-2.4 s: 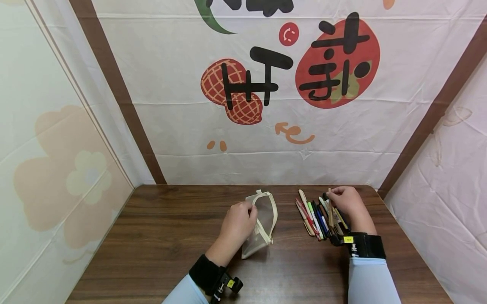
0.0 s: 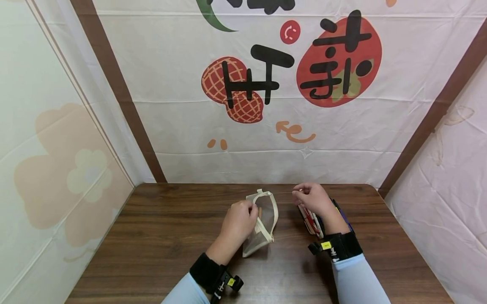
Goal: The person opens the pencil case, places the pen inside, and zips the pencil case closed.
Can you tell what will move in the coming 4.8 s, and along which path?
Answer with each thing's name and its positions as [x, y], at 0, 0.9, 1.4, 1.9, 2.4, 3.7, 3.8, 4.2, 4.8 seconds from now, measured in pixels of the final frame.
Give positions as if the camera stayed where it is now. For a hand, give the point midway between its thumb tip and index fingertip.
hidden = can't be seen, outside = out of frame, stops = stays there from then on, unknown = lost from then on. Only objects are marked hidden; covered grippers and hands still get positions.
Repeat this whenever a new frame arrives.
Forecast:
blue pen with black grip: [344, 216] hidden hidden hidden hidden [337, 204] [334, 201] [318, 195] [293, 197]
right hand: [282, 192] [320, 194] [332, 200] [331, 207] [328, 210] [327, 189] [325, 187] [310, 180] [286, 183]

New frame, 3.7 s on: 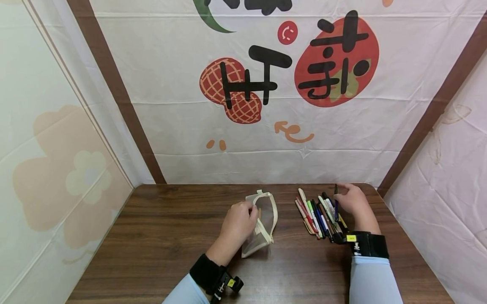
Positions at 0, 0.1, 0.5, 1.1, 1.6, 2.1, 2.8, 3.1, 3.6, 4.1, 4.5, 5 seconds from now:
blue pen with black grip: [336, 203] [333, 201] [317, 195] [292, 197] [270, 209] hidden hidden hidden hidden hidden hidden hidden
right hand: [326, 189] [324, 187] [309, 180] [285, 183] [263, 197] [250, 209] [272, 195] [288, 191] [314, 192] [325, 197] [325, 202] [323, 204]

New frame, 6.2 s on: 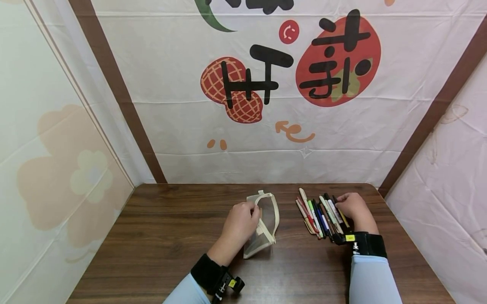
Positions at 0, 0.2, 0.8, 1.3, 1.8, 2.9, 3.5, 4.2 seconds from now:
yellow and black pen: [342, 215] [342, 210] [320, 197] [285, 201] [263, 215] hidden hidden hidden
right hand: [328, 202] [329, 197] [313, 181] [281, 186] [255, 206] [284, 194] [315, 195] [319, 200]

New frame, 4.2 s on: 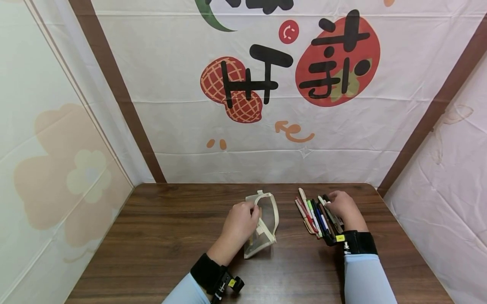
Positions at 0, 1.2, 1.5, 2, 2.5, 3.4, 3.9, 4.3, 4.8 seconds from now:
white marker with black cap: [335, 210] [341, 212] [338, 204] [314, 199] [291, 201] hidden hidden hidden hidden
right hand: [318, 200] [326, 197] [324, 187] [306, 184] [286, 186] [251, 209] [264, 202] [287, 192] [309, 196]

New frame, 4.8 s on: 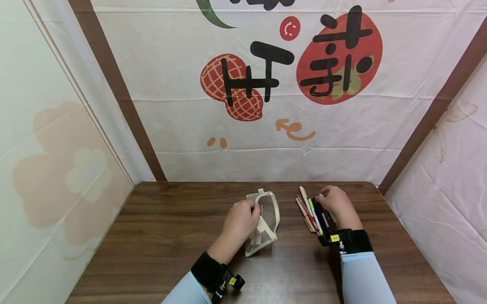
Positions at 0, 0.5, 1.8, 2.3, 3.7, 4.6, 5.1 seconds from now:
cream pen: [334, 215] [334, 215] [336, 216] [339, 214] [288, 202] hidden hidden
right hand: [309, 195] [320, 199] [320, 204] [325, 198] [283, 185] [252, 208] [270, 198]

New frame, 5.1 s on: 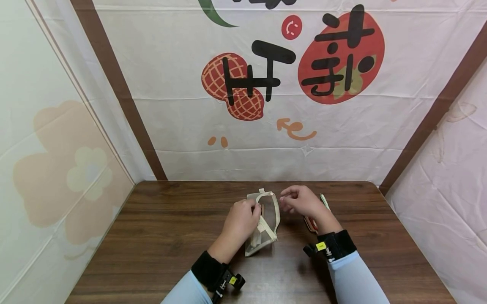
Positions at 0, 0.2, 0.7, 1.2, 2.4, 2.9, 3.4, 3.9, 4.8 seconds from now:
thin brown pen: hidden hidden hidden hidden [330, 221] [330, 217] [327, 212] [308, 204] [266, 211]
right hand: [271, 197] [280, 192] [301, 190] [314, 195] [318, 204] [317, 197] [316, 192] [300, 187] [258, 201]

